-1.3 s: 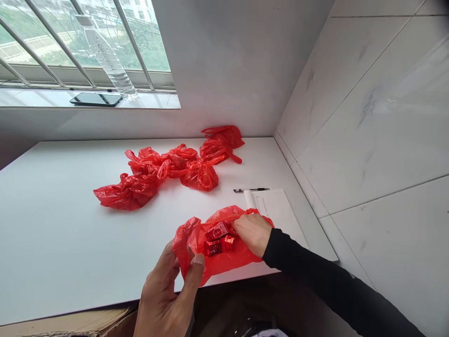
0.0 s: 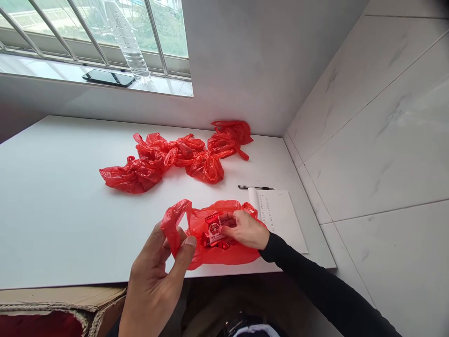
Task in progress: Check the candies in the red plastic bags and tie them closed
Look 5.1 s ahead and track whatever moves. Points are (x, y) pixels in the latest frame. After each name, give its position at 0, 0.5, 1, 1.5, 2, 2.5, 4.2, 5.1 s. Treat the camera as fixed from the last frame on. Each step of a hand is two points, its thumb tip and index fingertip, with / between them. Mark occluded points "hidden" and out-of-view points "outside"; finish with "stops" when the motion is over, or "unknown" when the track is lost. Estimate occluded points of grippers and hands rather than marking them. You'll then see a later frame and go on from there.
red plastic bag: (213, 236) (213, 236) (214, 235) (210, 235) (209, 235) (207, 235) (229, 240) (241, 252)
red and white wrapped candy: (215, 228) (217, 227) (218, 227) (224, 221) (224, 220) (222, 223) (219, 229) hidden
left hand: (192, 238)/(182, 209) (195, 240)/(190, 216) (198, 239)/(190, 212) (199, 239)/(191, 210) (198, 238)/(189, 208) (198, 237)/(189, 208) (208, 253)/(208, 220) (263, 267)/(248, 239)
right hand: (221, 231)/(217, 228) (223, 231)/(221, 226) (223, 231)/(221, 225) (231, 209)/(213, 219) (231, 204)/(210, 221) (227, 208)/(206, 223) (234, 237)/(229, 232) (260, 251)/(243, 229)

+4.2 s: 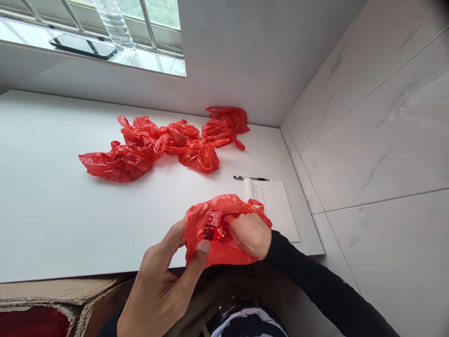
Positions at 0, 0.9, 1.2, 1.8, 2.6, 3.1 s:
red plastic bag: (223, 230) (238, 244) (228, 273) (224, 266) (221, 249) (219, 241)
left hand: (202, 244)/(202, 210) (261, 258)/(245, 229) (228, 234)/(235, 258) (238, 239)/(230, 249) (201, 242)/(223, 226) (197, 237)/(209, 210)
right hand: (228, 227)/(223, 222) (260, 243)/(241, 220) (248, 236)/(238, 217) (226, 234)/(220, 220) (226, 211)/(210, 211) (236, 204)/(235, 211)

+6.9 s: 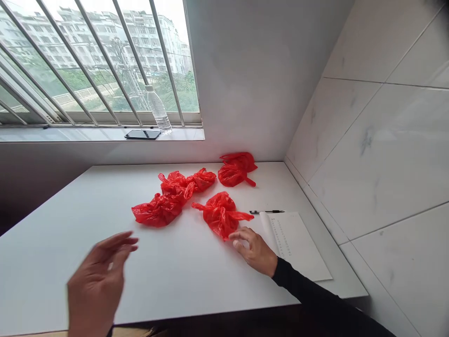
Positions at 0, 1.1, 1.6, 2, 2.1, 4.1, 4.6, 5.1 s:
red plastic bag: (222, 215) (258, 241) (262, 235) (273, 230) (278, 227) (275, 248) (273, 252) (269, 251)
left hand: (150, 242)/(150, 233) (211, 246)/(211, 245) (214, 243)/(211, 234) (222, 252)/(220, 248) (220, 259)/(216, 254) (233, 268)/(225, 244) (236, 277)/(224, 251) (231, 275)/(216, 248)
right hand: (237, 240)/(231, 238) (275, 251)/(273, 251) (280, 245)/(279, 246) (287, 244)/(285, 239) (297, 248)/(300, 232) unknown

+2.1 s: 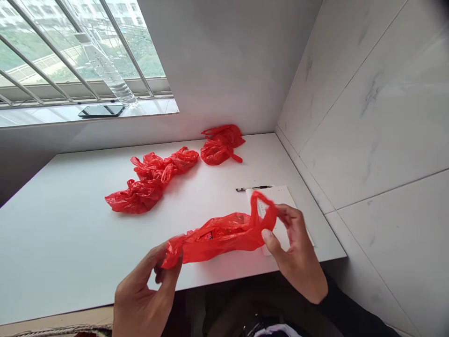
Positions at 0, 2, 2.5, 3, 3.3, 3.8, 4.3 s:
red plastic bag: (221, 235) (225, 253) (222, 257) (217, 253) (213, 257) (223, 255) (228, 259)
left hand: (183, 255)/(180, 248) (195, 265)/(191, 237) (198, 274)/(191, 244) (194, 271)/(182, 240) (197, 264)/(182, 238) unknown

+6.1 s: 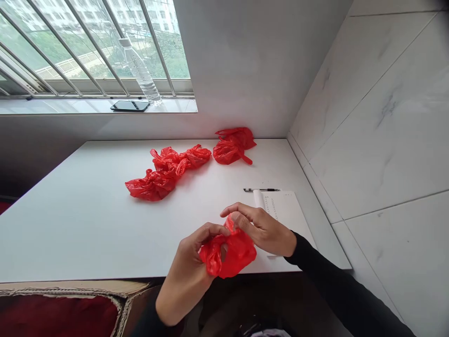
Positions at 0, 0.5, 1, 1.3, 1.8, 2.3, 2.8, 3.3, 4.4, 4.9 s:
red plastic bag: (232, 253) (230, 251) (227, 247) (228, 252) (238, 260) (226, 246) (220, 246) (222, 263) outside hidden
left hand: (228, 246)/(229, 237) (217, 240)/(230, 221) (191, 258)/(202, 243) (205, 247)/(201, 230) (233, 241)/(227, 222) (198, 225)/(204, 219) (193, 224)/(205, 224) (213, 253)/(209, 248) (38, 335)/outside unknown
right hand: (231, 219)/(219, 218) (228, 225)/(225, 227) (262, 223)/(259, 227) (238, 235)/(237, 229) (233, 252)/(227, 231) (246, 254)/(241, 249) (246, 251)/(247, 256) (236, 281)/(237, 286) (229, 259)/(234, 260) (226, 250)/(228, 253)

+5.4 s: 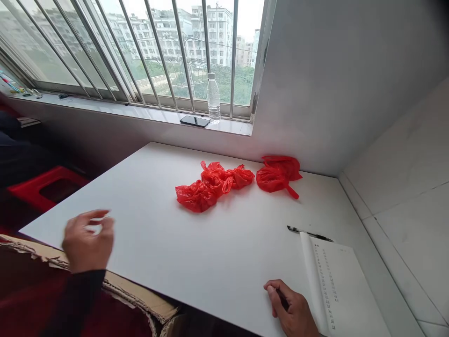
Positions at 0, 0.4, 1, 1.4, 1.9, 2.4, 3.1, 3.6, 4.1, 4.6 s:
red plastic bag: (196, 196) (197, 197) (270, 271) (276, 272) (278, 272) (278, 270) (275, 270) (280, 270) (277, 273) (275, 269)
left hand: (135, 203)/(131, 203) (208, 195)/(203, 192) (261, 278)/(276, 248) (278, 286)/(278, 270) (274, 278)/(277, 275) (275, 271)/(274, 264) (268, 261)/(262, 253) (274, 268)/(270, 267) (280, 277)/(275, 279) (246, 245)/(255, 241)
right hand: (270, 287)/(265, 295) (270, 286)/(264, 292) (288, 273)/(280, 270) (300, 279)/(293, 276) (304, 279)/(297, 271) (291, 282)/(289, 278) (293, 284)/(290, 279) (301, 273)/(292, 264) (295, 282)/(297, 267) (290, 283)/(289, 275)

